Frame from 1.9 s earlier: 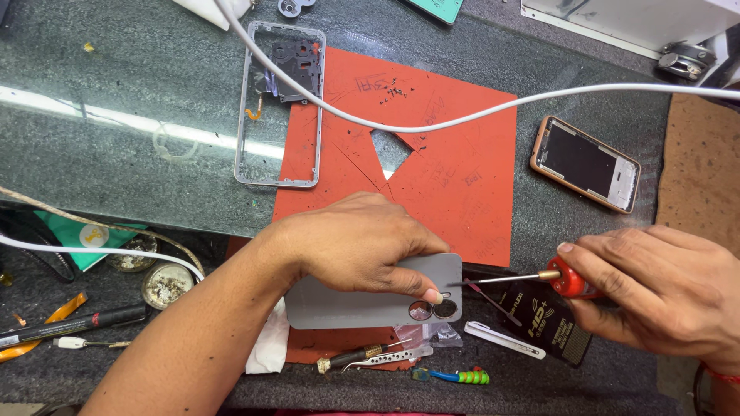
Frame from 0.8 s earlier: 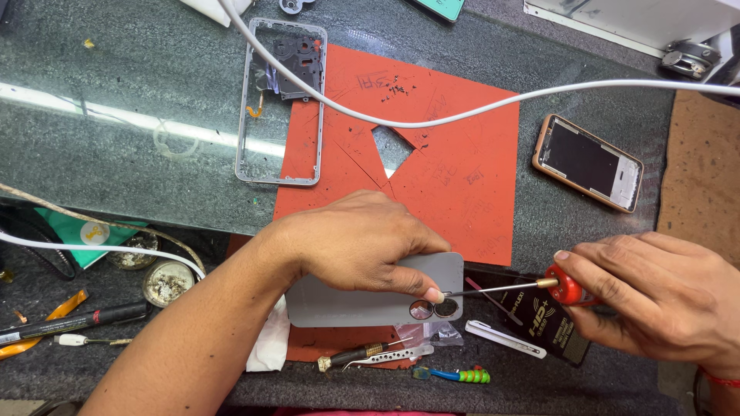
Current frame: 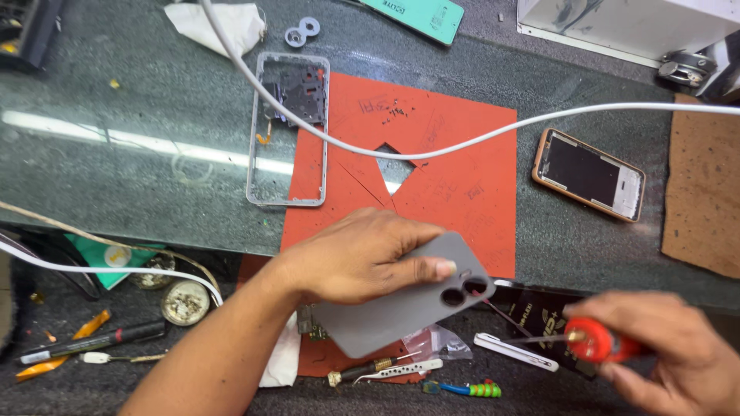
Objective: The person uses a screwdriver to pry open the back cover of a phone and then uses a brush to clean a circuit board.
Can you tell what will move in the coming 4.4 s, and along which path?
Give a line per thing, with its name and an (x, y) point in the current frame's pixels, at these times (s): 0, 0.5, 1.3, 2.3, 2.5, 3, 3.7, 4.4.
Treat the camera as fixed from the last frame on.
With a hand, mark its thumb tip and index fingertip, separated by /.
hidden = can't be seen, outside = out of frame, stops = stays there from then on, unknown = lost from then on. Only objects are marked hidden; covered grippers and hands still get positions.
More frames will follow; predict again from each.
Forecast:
orange phone back cover with grey inner side: (401, 296) (443, 218) (485, 289) (508, 331) (498, 338) (266, 93) (282, 111) (284, 116)
red-handled screwdriver: (604, 341) (470, 366) hidden hidden hidden (493, 370) stops
left hand: (447, 283)/(430, 275) (434, 213)/(429, 172) (535, 384)/(603, 363) (483, 397)/(489, 347) (474, 401)/(480, 343) (250, 153)/(236, 99) (252, 142)/(239, 118) (255, 149)/(240, 123)
right hand: (606, 372)/(580, 317) (478, 370)/(492, 343) (550, 308)/(554, 303) outside/(549, 295) (551, 374)/(573, 332) (460, 398)/(461, 344) (435, 386)/(439, 343) (429, 377)/(437, 341)

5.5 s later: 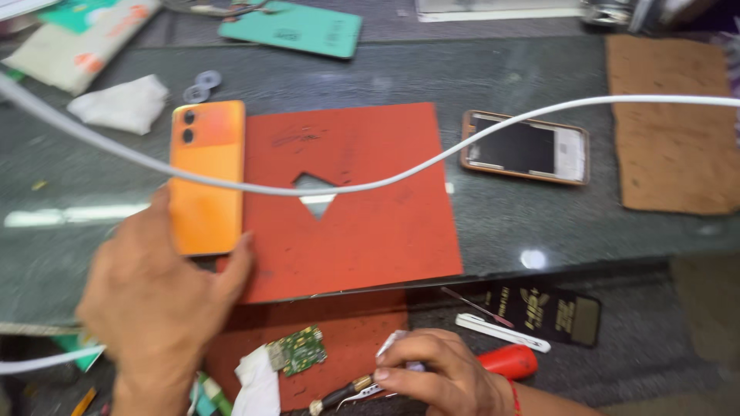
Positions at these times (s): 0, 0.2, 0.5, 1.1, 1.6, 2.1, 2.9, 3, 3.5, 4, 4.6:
orange phone back cover with grey inner side: (207, 178) (201, 182) (201, 195) stops
small green circuit board: (297, 351) (297, 351) (297, 351) (295, 350) (312, 305) (345, 240) (337, 244) (331, 238) (327, 238) (338, 234) (352, 258)
small blue, yellow and green brush: (401, 393) (401, 393) (401, 393) (401, 393) (401, 393) (401, 393) (401, 393) (401, 393) (401, 393) (442, 386) (447, 360)
left hand: (252, 245)/(172, 194) (235, 245)/(165, 196) (200, 268)/(189, 283) (304, 360)/(281, 325) (303, 317)/(295, 304) (353, 233)/(337, 223) (334, 250)/(331, 247) (334, 244)/(320, 221) (314, 235)/(306, 221) (326, 262)/(303, 241) (335, 299)/(323, 234)
right hand: (400, 375)/(385, 370) (399, 385)/(381, 371) (399, 398)/(403, 387) (538, 189)/(529, 176) (547, 189)/(561, 170) (568, 205)/(587, 175) (575, 200)/(577, 219) (568, 203)/(573, 216) outside/(445, 409) outside/(490, 381) (508, 382)/(498, 356)

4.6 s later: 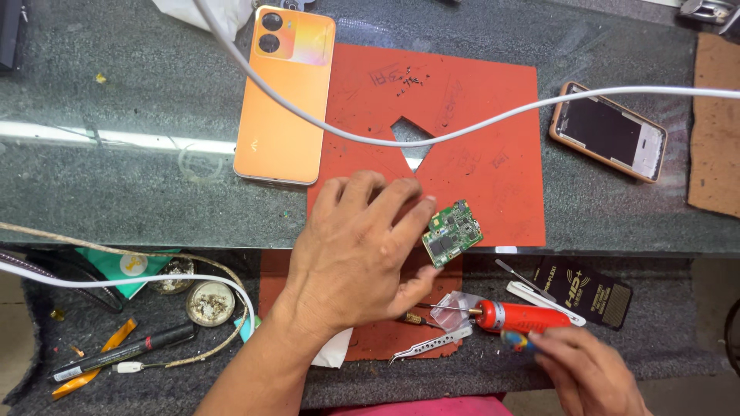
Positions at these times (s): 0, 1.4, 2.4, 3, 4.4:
small green circuit board: (451, 233) (450, 216) (456, 220) (453, 218) (447, 215)
small blue, yellow and green brush: (530, 343) (473, 212) (474, 183) (477, 190) (481, 192)
left hand: (426, 273)/(425, 204) (444, 248)/(430, 196) (442, 249)/(418, 208) (442, 245)/(414, 206) (433, 249)/(413, 212)
right hand: (541, 360)/(540, 337) (507, 229)/(463, 220) (491, 197)/(456, 179) (503, 209)/(465, 197) (511, 220)/(467, 192)

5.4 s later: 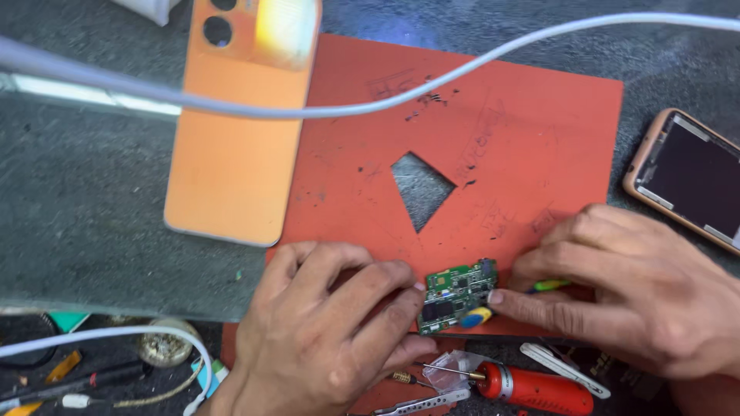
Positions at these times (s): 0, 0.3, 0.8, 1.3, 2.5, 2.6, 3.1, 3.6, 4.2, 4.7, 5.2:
small green circuit board: (457, 297) (459, 294) (455, 289) (453, 294) (481, 301) (475, 294) (478, 295) (469, 286) (473, 288) (476, 283) (487, 293)
small blue, yellow and green brush: (520, 296) (501, 308) (526, 260) (507, 264) (565, 254) (547, 282) (531, 298) (561, 253) (548, 255) (526, 251) (517, 241)
left hand: (424, 347)/(412, 291) (429, 344)/(419, 290) (422, 342)/(408, 289) (432, 341)/(411, 287) (458, 328)/(459, 282) (470, 327)/(456, 276) (484, 328)/(461, 264) (477, 316)/(437, 257) (477, 320)/(441, 260) (484, 319)/(447, 262) (480, 327)/(446, 284)
right hand: (554, 338)/(490, 286) (547, 348)/(477, 297) (560, 290)/(503, 259) (552, 284)/(496, 263) (563, 270)/(575, 244) (549, 307)/(549, 281) (523, 325)/(521, 283) (562, 266)/(536, 248) (551, 276)/(529, 248) (535, 279)/(516, 252) (505, 244)/(476, 224)

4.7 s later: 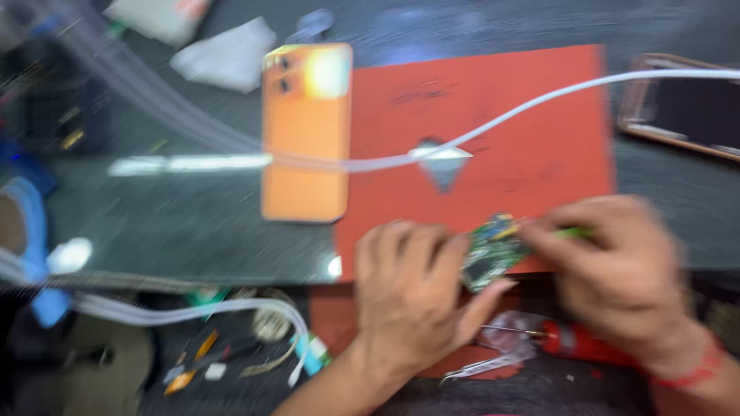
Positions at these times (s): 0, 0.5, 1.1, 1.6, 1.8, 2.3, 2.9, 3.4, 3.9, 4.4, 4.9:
small blue, yellow and green brush: (541, 231) (543, 231) (545, 229) (547, 227) (563, 261) (532, 266) (569, 239) (530, 284) (535, 281) stops
left hand: (505, 285)/(465, 239) (500, 289)/(466, 254) (495, 286)/(463, 254) (500, 289)/(472, 248) (497, 302)/(471, 253) (496, 291)/(469, 247) (494, 294)/(457, 244) (476, 302)/(466, 245) stops
right hand: (557, 257)/(529, 231) (534, 238)/(502, 221) unknown

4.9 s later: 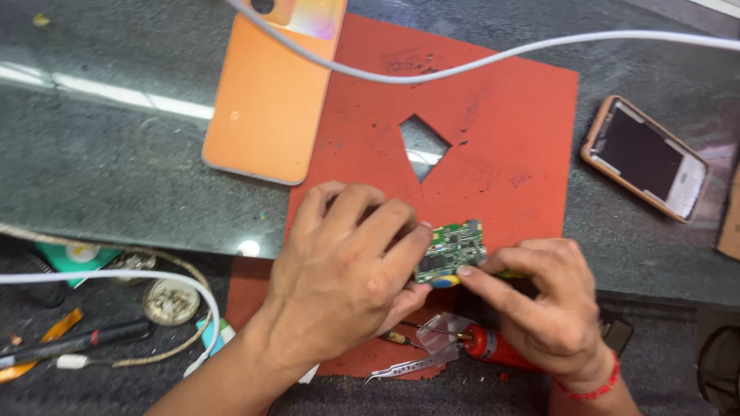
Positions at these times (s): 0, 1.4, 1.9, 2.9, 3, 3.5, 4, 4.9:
small blue, yellow and green brush: (483, 276) (501, 237) (484, 242) (465, 274) (499, 248) (504, 252) (499, 256) (478, 272)
left hand: (427, 291)/(424, 233) (427, 287)/(428, 233) (441, 291)/(423, 235) (424, 285)/(414, 249) (430, 281)/(414, 244) (429, 284)/(411, 248) (433, 280)/(414, 248) (438, 285)/(423, 246)
right hand: (504, 288)/(472, 270) (491, 254)/(470, 235) (499, 245)/(471, 221) (473, 289)/(451, 268) (503, 258)/(479, 240) (507, 263)/(479, 250) (492, 275)/(475, 259) (492, 262)/(465, 248)

